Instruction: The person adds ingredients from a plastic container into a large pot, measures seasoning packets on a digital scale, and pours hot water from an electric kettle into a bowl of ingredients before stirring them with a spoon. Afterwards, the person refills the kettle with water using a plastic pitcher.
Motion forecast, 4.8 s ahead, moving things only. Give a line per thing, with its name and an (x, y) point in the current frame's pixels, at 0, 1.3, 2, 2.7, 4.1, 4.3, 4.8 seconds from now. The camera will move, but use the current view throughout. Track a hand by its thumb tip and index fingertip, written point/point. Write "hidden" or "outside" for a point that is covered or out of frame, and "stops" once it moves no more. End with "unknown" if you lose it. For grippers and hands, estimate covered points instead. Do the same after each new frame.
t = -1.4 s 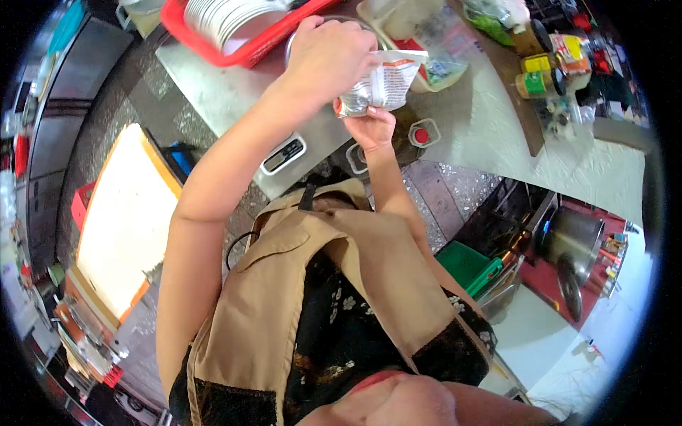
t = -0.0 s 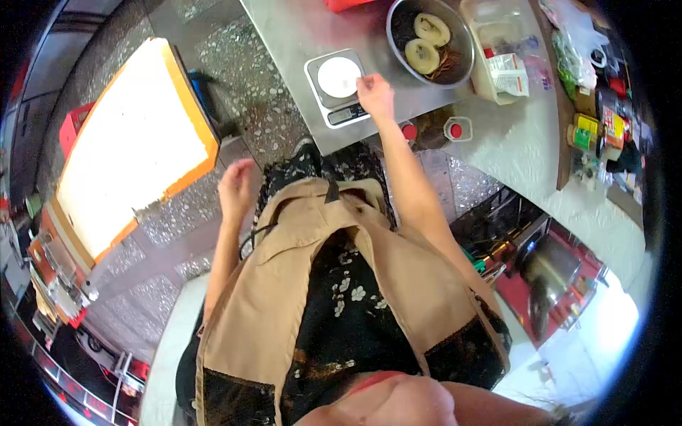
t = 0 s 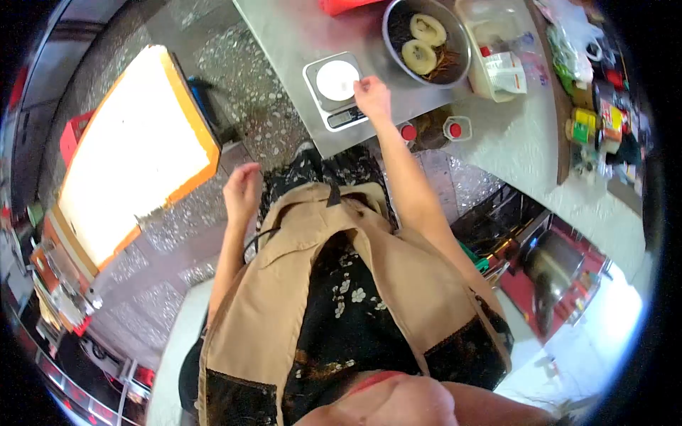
small white cup: (337, 80) (552, 300) (578, 296) (592, 269) (346, 91) (342, 84) (346, 83)
steel bowl of ingredients: (426, 43) (426, 43) (426, 43) (426, 43) (426, 43) (426, 43) (462, 92)
left hand: (252, 171)/(255, 166) (519, 264)/(519, 265) (557, 238)/(556, 239) (552, 248)/(552, 247) (369, 247)/(366, 241) (337, 223)/(333, 215) (331, 98)/(313, 74)
right hand: (356, 83)/(361, 85) (547, 304)/(545, 305) (576, 300)/(577, 301) (589, 272)/(588, 272) (359, 92)/(362, 93) (391, 80)/(383, 87) (456, 136)/(455, 134)

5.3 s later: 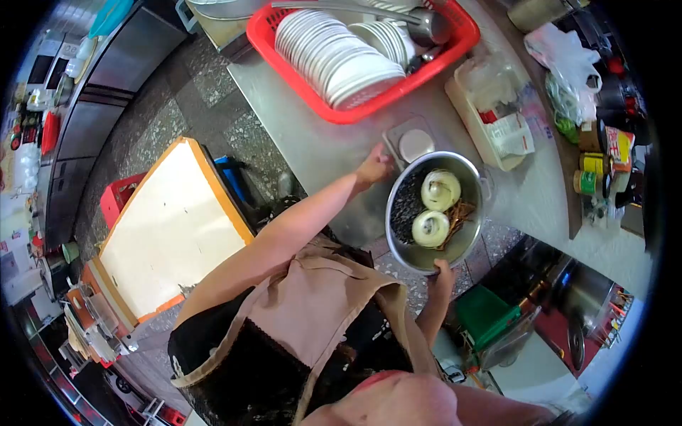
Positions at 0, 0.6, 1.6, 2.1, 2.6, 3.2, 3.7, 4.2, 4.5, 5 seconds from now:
steel bowl of ingredients: (435, 212) (334, 149) hidden hidden hidden hidden hidden hidden hidden hidden
left hand: (392, 168)/(390, 148) (228, 86)/(246, 86) (61, 95)/(64, 91) (48, 142)/(49, 143) (32, 180)/(32, 181) (40, 227)/(41, 229) (52, 239)/(54, 240) (67, 234)/(71, 239) (70, 239)/(73, 242) (71, 244)/(74, 247)
right hand: (439, 260)/(446, 251) (348, 188)/(343, 185) (90, 52)/(91, 51) (39, 137)/(39, 138) (43, 162)/(44, 162) (41, 228)/(42, 228) (54, 244)/(55, 244) (75, 258)/(77, 258) (93, 262)/(95, 264) (98, 265)/(99, 267)

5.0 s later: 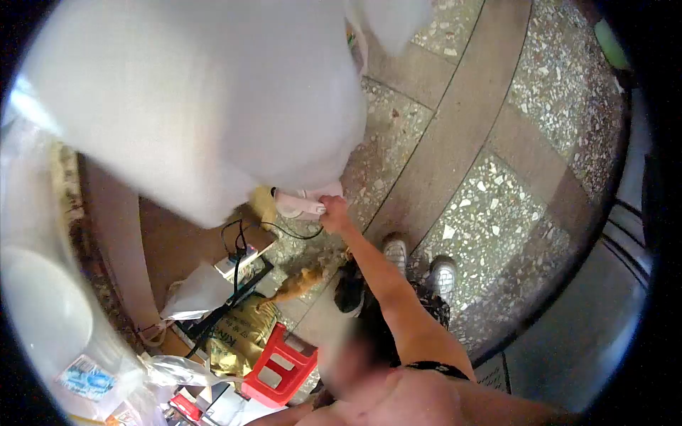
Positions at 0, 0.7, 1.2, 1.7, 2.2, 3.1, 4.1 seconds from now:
pale pink electric kettle: (306, 199) outside hidden outside outside (172, 413) (157, 388)
left hand: (376, 369)/(372, 347) outside outside outside outside outside (197, 417)/(198, 417)
right hand: (326, 215)/(321, 206) outside unknown

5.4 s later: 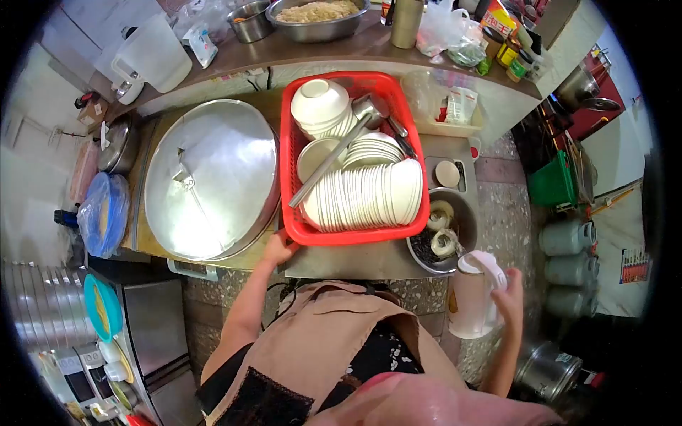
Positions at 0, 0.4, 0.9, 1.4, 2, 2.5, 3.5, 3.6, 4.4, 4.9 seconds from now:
pale pink electric kettle: (474, 295) (474, 289) (474, 285) (479, 287) (485, 277) (484, 294) (495, 287) (496, 291) (487, 295) (493, 287)
right hand: (496, 294)/(508, 271) (496, 287)/(508, 262) (495, 281)/(510, 250) (497, 285)/(510, 253) (504, 274)/(517, 244) (503, 291)/(515, 260) (515, 283)/(530, 256) (515, 287)/(530, 260) (507, 296)/(518, 264) (515, 282)/(526, 249)

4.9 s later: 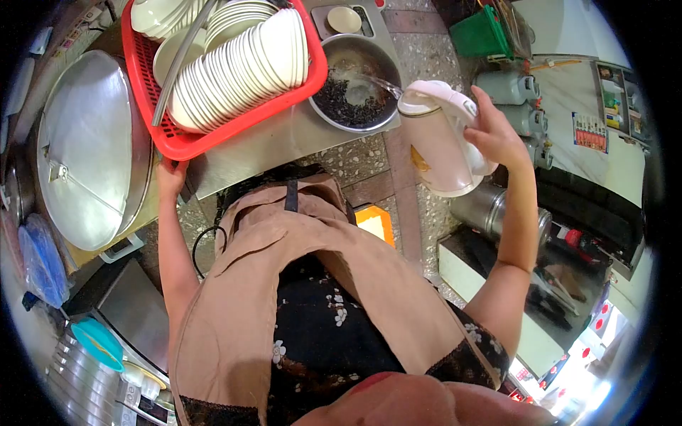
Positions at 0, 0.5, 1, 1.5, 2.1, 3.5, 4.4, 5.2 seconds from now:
small white cup: (343, 20) (343, 20) (343, 20) (343, 20) (343, 20) (343, 20) (354, 22) (357, 8)
digital kitchen scale: (345, 22) (345, 22) (345, 22) (345, 22) (345, 22) (345, 22) (364, 21) (364, 11)
pale pink electric kettle: (441, 138) (444, 142) (443, 144) (440, 143) (433, 142) (417, 150) (439, 141) (406, 152)
left hand: (186, 156)/(179, 147) (186, 155)/(180, 146) (186, 155)/(179, 145) (186, 156)/(181, 146) (187, 156)/(180, 145) (254, 168)/(259, 158) (337, 38)/(366, 6) (344, 25)/outside
right hand: (471, 130)/(476, 89) (473, 133)/(479, 92) (474, 137)/(478, 97) (468, 133)/(475, 96) (458, 128)/(463, 96) (439, 133)/(448, 116) (463, 174)/(478, 146) (416, 196)/(432, 185)

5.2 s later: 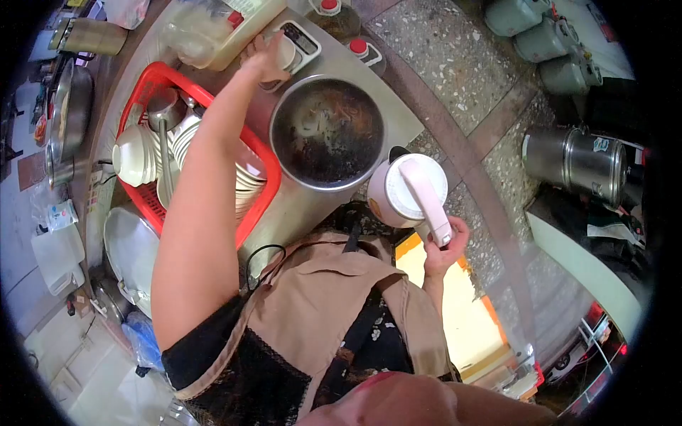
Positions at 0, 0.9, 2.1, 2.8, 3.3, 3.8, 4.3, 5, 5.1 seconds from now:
small white cup: (282, 52) (240, 5) (341, 150) (333, 105) hidden hidden hidden hidden hidden
digital kitchen scale: (292, 50) (244, 24) (338, 150) (332, 110) hidden hidden hidden hidden hidden
pale pink electric kettle: (407, 192) (358, 131) (469, 246) (425, 341) (404, 371) (382, 418) outside outside outside
left hand: (286, 76)/(281, 31) (254, 29)/outside (342, 179)/(337, 123) (380, 149)/(372, 114) (423, 251)/(442, 247) (476, 318)/(480, 314) (433, 420)/(433, 422) (420, 424)/(418, 425) outside
right hand: (432, 241)/(449, 220) (394, 167)/(406, 144) (471, 291)/(489, 295) (400, 364)/(414, 370) (379, 373)/(382, 384) (366, 423)/outside outside outside outside

